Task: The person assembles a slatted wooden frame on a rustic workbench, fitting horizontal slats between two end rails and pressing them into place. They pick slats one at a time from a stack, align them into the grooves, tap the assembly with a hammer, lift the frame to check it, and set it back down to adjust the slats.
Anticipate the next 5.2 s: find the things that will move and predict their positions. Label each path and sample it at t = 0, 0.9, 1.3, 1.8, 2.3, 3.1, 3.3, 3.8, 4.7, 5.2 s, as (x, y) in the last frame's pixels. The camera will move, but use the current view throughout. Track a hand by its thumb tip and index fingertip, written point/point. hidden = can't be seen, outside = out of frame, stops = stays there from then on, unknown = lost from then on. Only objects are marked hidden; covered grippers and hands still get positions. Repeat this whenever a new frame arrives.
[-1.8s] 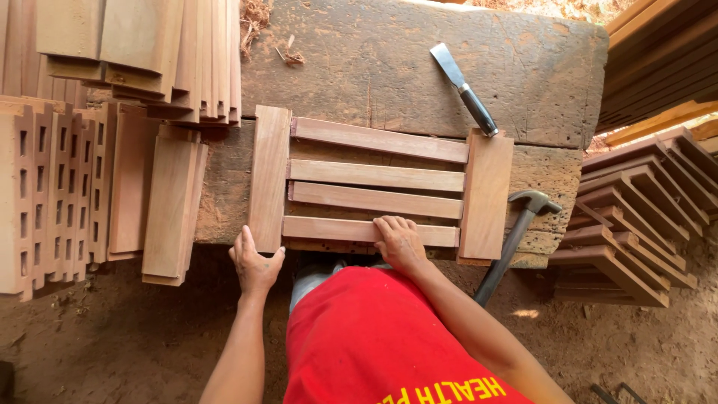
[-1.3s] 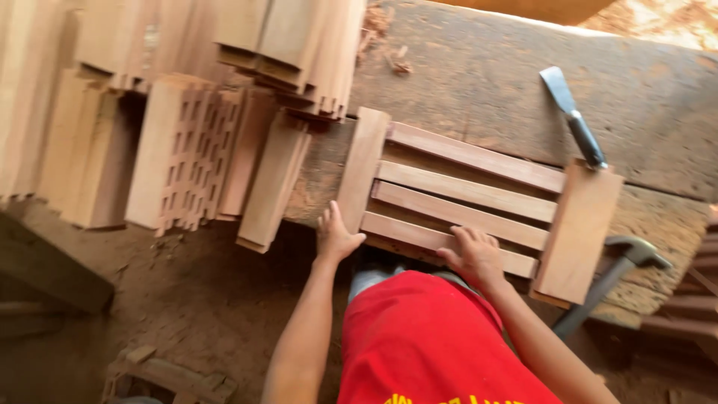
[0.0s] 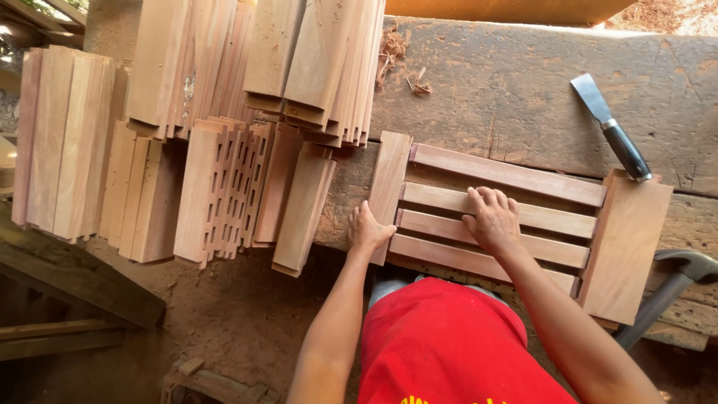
left hand: (395, 230)/(364, 202) (394, 231)/(369, 204) (395, 232)/(369, 205) (398, 230)/(368, 200) (395, 228)/(367, 198) (394, 235)/(367, 200) (395, 235)/(368, 200) (397, 233)/(370, 197) (463, 238)/(467, 215) (512, 250)/(522, 226)
right hand: (466, 220)/(470, 191) (467, 217)/(467, 189) (464, 223)/(464, 193) (508, 249)/(512, 226) (483, 243)/(481, 218) (478, 243)/(481, 220) (479, 243)/(481, 220) (480, 245)/(478, 221) (643, 267)/(683, 256) (604, 266)/(682, 250)

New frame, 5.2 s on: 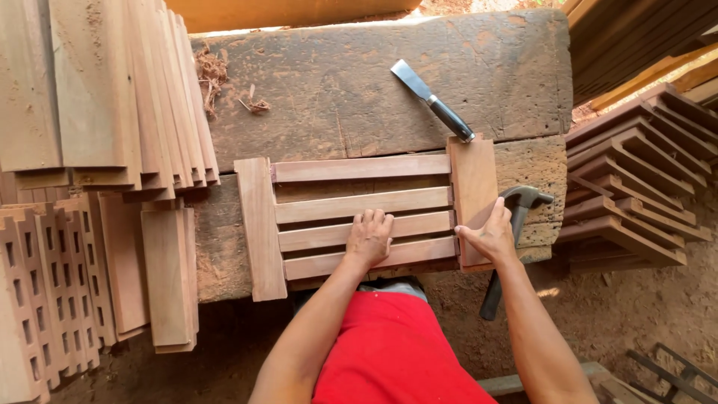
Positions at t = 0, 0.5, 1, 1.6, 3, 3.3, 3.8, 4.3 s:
slatted wooden frame: (366, 218) (366, 217) (364, 218) (363, 226) (355, 225) (349, 219) (355, 219) (361, 219)
left hand: (388, 241)/(388, 218) (389, 241)/(388, 220) (389, 243)/(389, 222) (373, 221)/(375, 203) (327, 212)/(317, 202) (264, 214)/(226, 205) (264, 210)/(230, 200) (268, 212)/(234, 200)
right hand: (457, 229)/(502, 198) (459, 233)/(501, 200) (457, 233)/(498, 200) (453, 229)/(486, 208) (445, 212)/(473, 197) (333, 189)/(328, 160) (313, 202)/(300, 179) (316, 203)/(301, 180)

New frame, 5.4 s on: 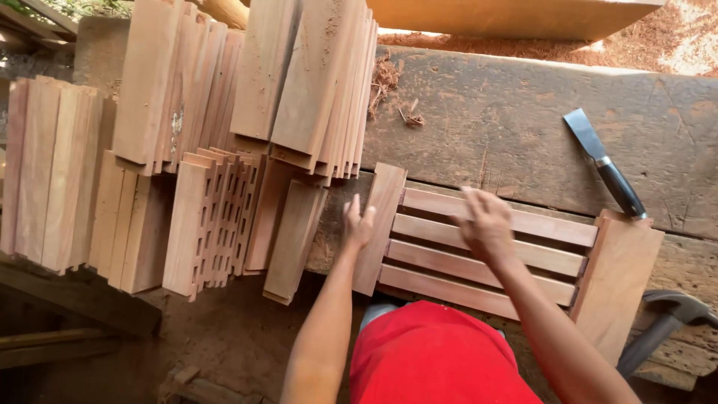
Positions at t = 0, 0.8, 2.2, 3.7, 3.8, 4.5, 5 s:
slatted wooden frame: (490, 255) (481, 252) (473, 247) (480, 249) (480, 250) (478, 245) (476, 246)
claw hammer: (646, 342) (646, 342) (684, 393) (669, 403) (665, 401) (678, 402) (657, 398)
left hand: (375, 210)/(359, 196) (366, 253)/(353, 243) (368, 222)/(354, 218) (497, 319)/(508, 297) (497, 319)/(508, 296) (381, 223)/(355, 221) (381, 225)/(355, 223)
right hand: (457, 216)/(467, 187) (604, 290)/(643, 289) (665, 367)/(689, 365) (678, 369)/(675, 365) (675, 367)/(673, 364) (680, 364)/(696, 352) (653, 359)/(666, 343)

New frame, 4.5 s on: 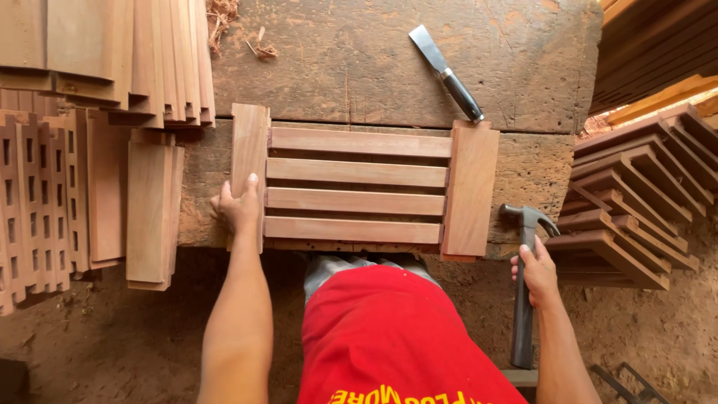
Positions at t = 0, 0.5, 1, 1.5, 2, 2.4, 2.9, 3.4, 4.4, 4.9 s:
slatted wooden frame: (359, 185) (356, 184) (354, 186) (356, 188) (353, 193) (354, 192) (352, 192) (348, 190) (344, 196) (334, 175)
claw hammer: (526, 275) (511, 276) (516, 266) (523, 244) (519, 229) (527, 233) (515, 249) (507, 246) (498, 248) (489, 190)
left hand: (256, 178)/(227, 182) (254, 178)/(226, 183) (255, 176)/(227, 173) (254, 170)/(225, 165) (254, 166)/(225, 163) (252, 164)/(224, 162) (245, 161)/(218, 162) (242, 160)/(215, 161) (233, 211)/(222, 201) (229, 165)/(217, 174)
right hand: (524, 246)/(534, 235) (505, 247)/(513, 232) (510, 235)/(517, 221) (517, 210)/(524, 197) (513, 197)/(521, 183) (526, 202)/(535, 190) (513, 226)/(511, 215) (504, 227)/(504, 218) (499, 226)/(503, 223) (443, 182)/(475, 183)

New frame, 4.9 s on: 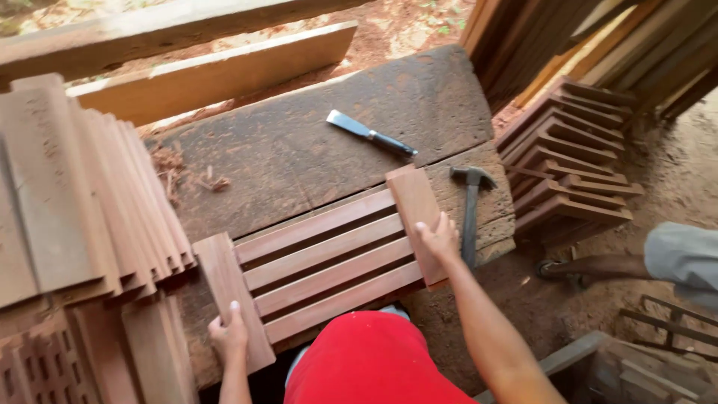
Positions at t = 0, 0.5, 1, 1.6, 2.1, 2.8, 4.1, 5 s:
slatted wooden frame: (329, 266) (304, 252) (314, 229) (334, 264) (332, 254) (308, 226) (502, 271) (573, 328)
claw hammer: (471, 210) (471, 210) (471, 210) (471, 210) (471, 210) (471, 210) (459, 224) outside
right hand: (420, 225)/(445, 213) (401, 225)/(423, 208) (412, 217)/(427, 211) (421, 231)/(431, 228) (423, 229)/(436, 227) (406, 234)/(418, 235) (447, 240)/(469, 226) outside

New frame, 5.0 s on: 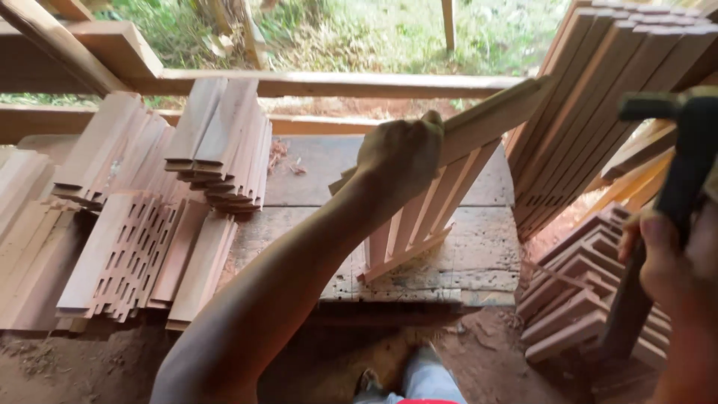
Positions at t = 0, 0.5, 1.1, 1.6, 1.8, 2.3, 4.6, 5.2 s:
claw hammer: (668, 213) (584, 99) (653, 52) (568, 108) (580, 83) (558, 92) (576, 91) (562, 101)
left hand: (434, 160)/(417, 126) (436, 174)/(416, 141) (428, 166)/(414, 130) (417, 159)/(409, 135) (422, 168)/(407, 130) (374, 176)/(357, 171) (436, 152)/(406, 147) (430, 145)/(404, 144)
right hand: (649, 219)/(662, 205) (607, 132)/(573, 65) (657, 76)/outside (587, 136)/(550, 86) (605, 118)/(601, 127) (577, 113)/(550, 53) (570, 109)/(545, 53) (582, 107)/(563, 44)

